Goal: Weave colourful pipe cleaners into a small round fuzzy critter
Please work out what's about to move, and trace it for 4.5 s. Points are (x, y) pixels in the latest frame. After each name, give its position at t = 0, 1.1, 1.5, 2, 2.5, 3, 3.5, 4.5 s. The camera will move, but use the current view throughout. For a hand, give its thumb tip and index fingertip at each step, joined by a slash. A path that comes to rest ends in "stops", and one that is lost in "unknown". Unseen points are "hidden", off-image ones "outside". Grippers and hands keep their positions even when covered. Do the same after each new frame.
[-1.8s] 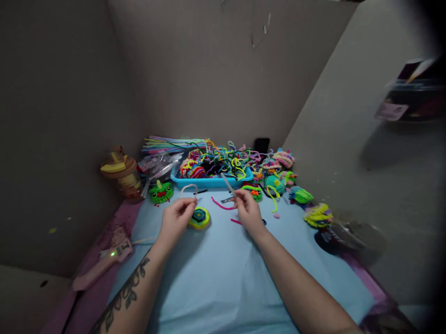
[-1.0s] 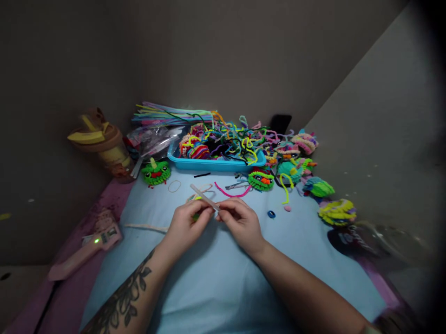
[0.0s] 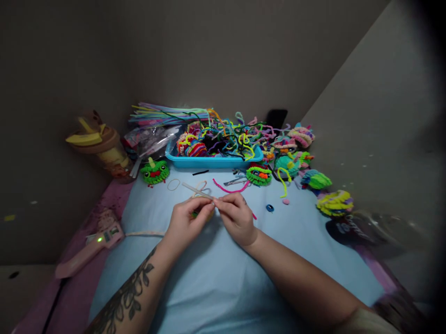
long white pipe cleaner: (160, 234) (159, 236) (157, 240) (158, 241) (159, 241) (158, 243) (156, 244) (156, 248)
thin translucent grey stick: (199, 193) (204, 202) (203, 203) (203, 208) (203, 205) (203, 200) (209, 205) (208, 198)
right hand: (220, 208)/(211, 202) (219, 207)/(214, 206) (220, 206)/(215, 204) (219, 208)/(219, 211) (221, 207)/(215, 207) (220, 205)/(216, 205) (220, 208)/(215, 205) (223, 202)/(220, 205)

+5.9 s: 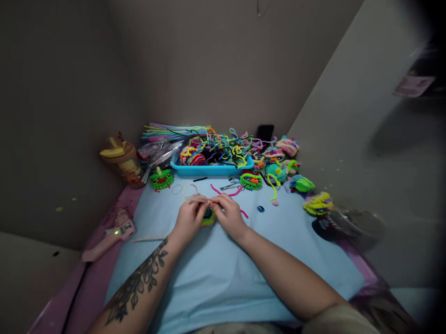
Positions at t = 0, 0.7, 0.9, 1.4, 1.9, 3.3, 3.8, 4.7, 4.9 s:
long white pipe cleaner: (160, 238) (157, 243) (156, 243) (146, 220) (149, 207) (148, 210) (148, 210) (149, 213) (147, 214)

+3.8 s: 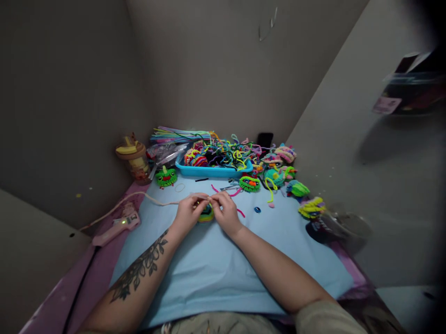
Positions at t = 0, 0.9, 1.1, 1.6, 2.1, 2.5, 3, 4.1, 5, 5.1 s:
long white pipe cleaner: (155, 201) (155, 204) (154, 205) (155, 209) (156, 211) (155, 211) (155, 211) stops

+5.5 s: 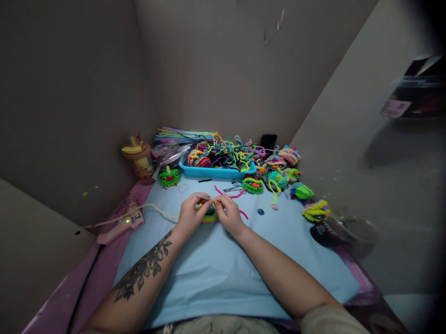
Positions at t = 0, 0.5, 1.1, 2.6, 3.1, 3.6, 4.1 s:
long white pipe cleaner: (160, 212) (159, 211) (160, 217) (159, 223) stops
left hand: (210, 202)/(210, 201) (209, 202)/(212, 201) (215, 205)/(211, 210) (211, 203)/(212, 201) stops

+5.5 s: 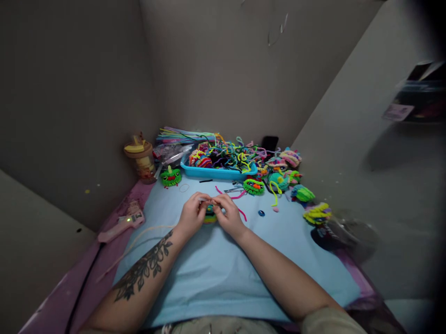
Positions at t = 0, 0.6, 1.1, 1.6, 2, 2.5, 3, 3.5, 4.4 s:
long white pipe cleaner: (162, 226) (163, 224) (162, 227) (162, 232) (163, 232) (163, 235) (163, 238) (161, 238) (156, 242)

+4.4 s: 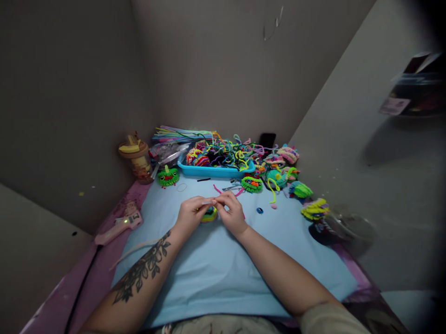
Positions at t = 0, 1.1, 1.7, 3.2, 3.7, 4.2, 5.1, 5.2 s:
long white pipe cleaner: (153, 243) (146, 247) (149, 240) (150, 238) (142, 252) stops
left hand: (212, 205)/(217, 203) (208, 201)/(211, 201) (208, 200)/(211, 200) (208, 200)/(210, 201) (211, 203)/(212, 204) (208, 201)/(206, 206) (209, 201)/(210, 200) (209, 201)/(210, 201)

